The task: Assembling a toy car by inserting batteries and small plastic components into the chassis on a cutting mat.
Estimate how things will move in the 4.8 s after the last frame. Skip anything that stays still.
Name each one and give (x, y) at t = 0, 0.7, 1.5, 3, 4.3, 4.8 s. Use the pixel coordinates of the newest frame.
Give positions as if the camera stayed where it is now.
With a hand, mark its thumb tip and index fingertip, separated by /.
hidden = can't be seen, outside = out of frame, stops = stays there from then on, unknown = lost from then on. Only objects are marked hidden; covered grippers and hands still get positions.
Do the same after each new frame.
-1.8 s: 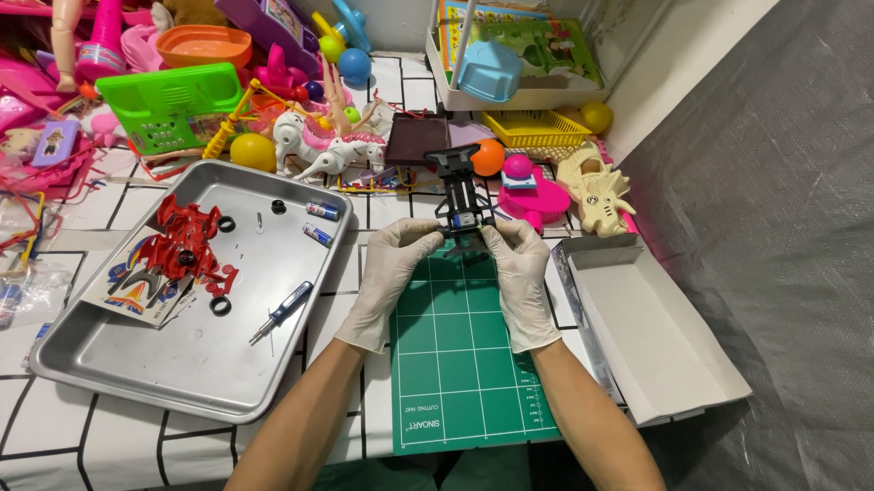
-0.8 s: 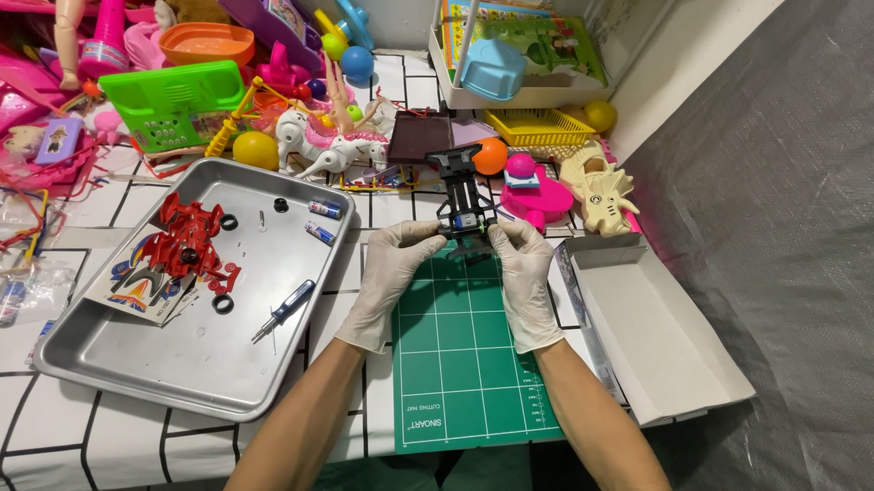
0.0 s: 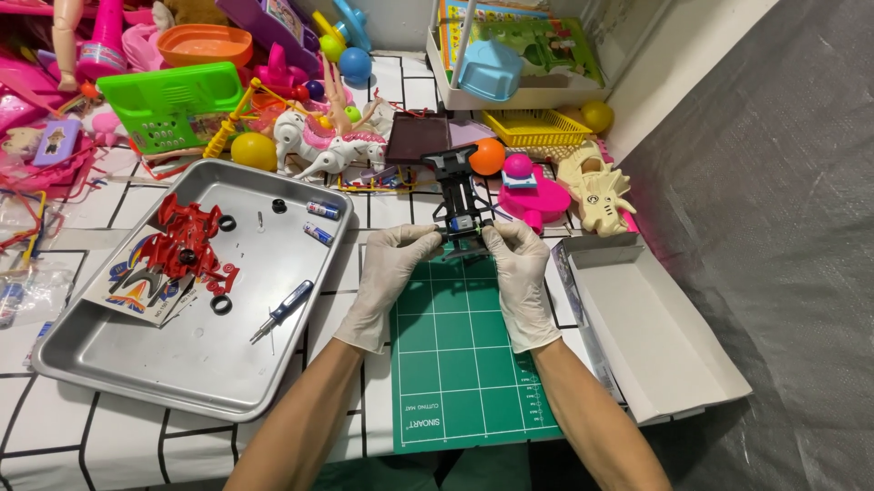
left hand: (444, 239)/(440, 226) (446, 240)/(439, 225) (446, 239)/(441, 226) (445, 231)/(441, 214) (447, 233)/(437, 206) (442, 230)/(434, 204)

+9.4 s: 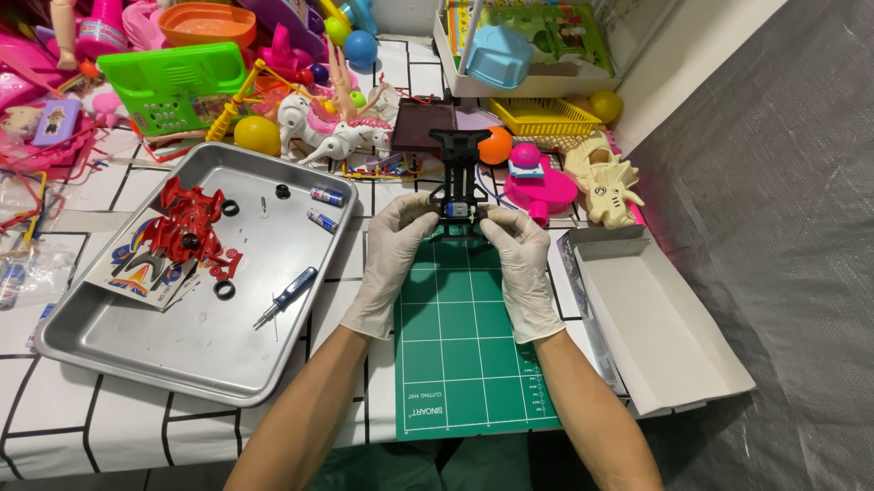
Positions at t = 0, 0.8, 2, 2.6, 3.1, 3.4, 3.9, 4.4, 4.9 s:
black toy car chassis: (459, 187) (461, 193) (463, 202) (464, 202) (468, 202) stops
left hand: (441, 214)/(434, 195) (451, 223)/(429, 188) (466, 237)/(452, 212) (473, 235)/(457, 211) (439, 214)/(428, 195) (379, 181)/(383, 162) (329, 225)/(304, 224) (335, 211)/(335, 198) (326, 222)/(319, 204)
right hand: (479, 219)/(485, 213) (466, 226)/(488, 218) (459, 236)/(486, 198) (460, 231)/(479, 199) (464, 229)/(484, 195) (467, 229)/(484, 193) stops

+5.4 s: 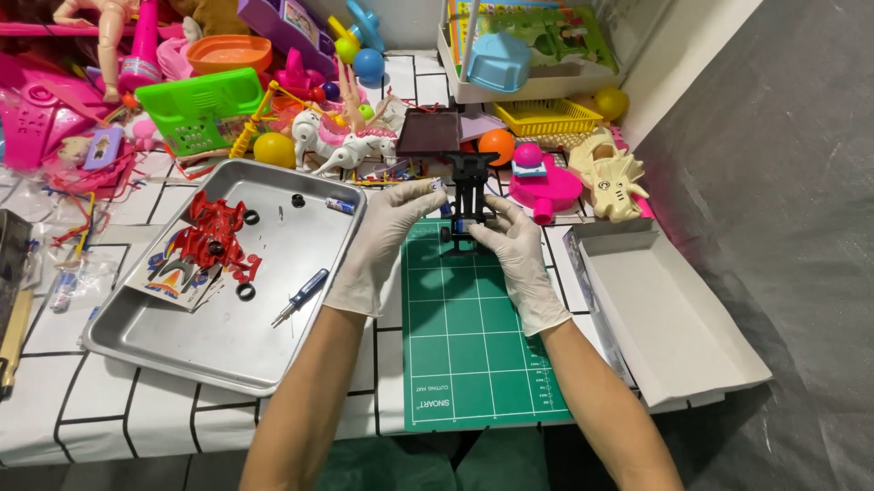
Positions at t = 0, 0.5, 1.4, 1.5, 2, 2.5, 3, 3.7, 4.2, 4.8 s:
black toy car chassis: (468, 200) (457, 212) (473, 234) (472, 233) (471, 229) (470, 227) (470, 226) (468, 223) (470, 227) (464, 230)
blue and white AA battery: (441, 196) (455, 207) (505, 208) (506, 207) (485, 211) (478, 222) (478, 219) (498, 218) (481, 216) (460, 220)
left hand: (454, 193)/(450, 183) (464, 204)/(463, 198) (470, 237)/(467, 220) (463, 236)/(455, 220) (466, 234)/(455, 213) (466, 233)/(456, 216) (470, 235)/(459, 206) (467, 231)/(461, 198) (465, 230)/(463, 202) (459, 229)/(460, 206)
right hand: (466, 228)/(484, 193) (466, 228)/(492, 195) (498, 211)/(520, 189) (503, 209)/(526, 193) (488, 220)/(497, 204) (476, 228)/(485, 224) (480, 222)/(485, 216) (500, 217)/(507, 193) (479, 221)/(493, 208) (462, 236)/(466, 230)

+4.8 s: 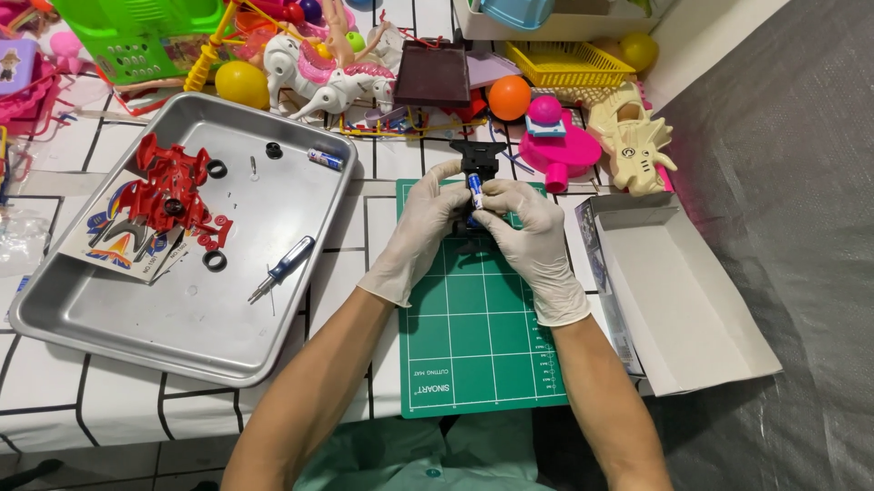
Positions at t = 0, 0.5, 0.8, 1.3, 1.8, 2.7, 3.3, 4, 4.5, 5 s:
black toy car chassis: (474, 199) (475, 198) (476, 197) (478, 197) (477, 198) (480, 198) (481, 198) (492, 191) (496, 198) (495, 199)
blue and white AA battery: (475, 191) (476, 189) (477, 188) (476, 188) (477, 190) (479, 188) (481, 190) (490, 189) (502, 195) (498, 194)
left hand: (469, 198)/(470, 170) (471, 200)/(475, 163) (470, 199)/(473, 164) (473, 198)/(473, 162) (475, 202)/(476, 165) (480, 208)/(478, 163) (482, 209)/(481, 160) (488, 211)/(490, 159) stops
right hand: (475, 208)/(481, 202) (474, 204)/(476, 202) (480, 199)/(477, 197) (479, 198)/(480, 193) (478, 202)/(478, 196) (481, 199)/(483, 194) (481, 201)/(483, 196) (487, 195)/(494, 180) (501, 198)/(511, 172) (496, 189)/(510, 167)

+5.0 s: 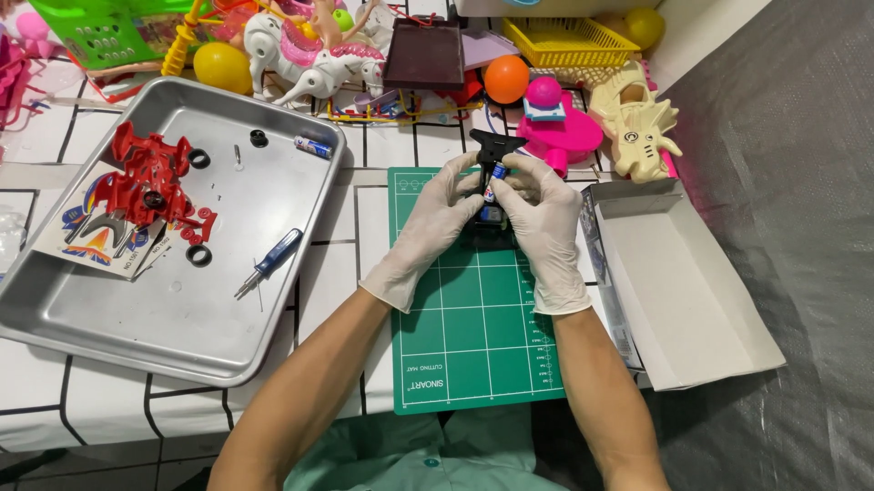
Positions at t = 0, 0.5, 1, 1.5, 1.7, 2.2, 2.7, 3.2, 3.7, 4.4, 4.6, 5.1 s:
left hand: (487, 205)/(490, 151) (486, 207)/(491, 154) (488, 211)/(493, 157) (486, 209)/(490, 157) (487, 210)/(492, 157) (489, 208)/(493, 154) (487, 210)/(490, 159) (479, 201)/(484, 172) stops
right hand: (491, 177)/(506, 154) (487, 186)/(498, 161) (488, 188)/(497, 161) (494, 184)/(506, 158) (488, 191)/(504, 166) (492, 185)/(503, 166) (492, 214)/(498, 171) (497, 199)/(487, 176) (489, 188)/(485, 183) (487, 191)/(487, 190) (486, 192)/(487, 189) (485, 192)/(490, 183)

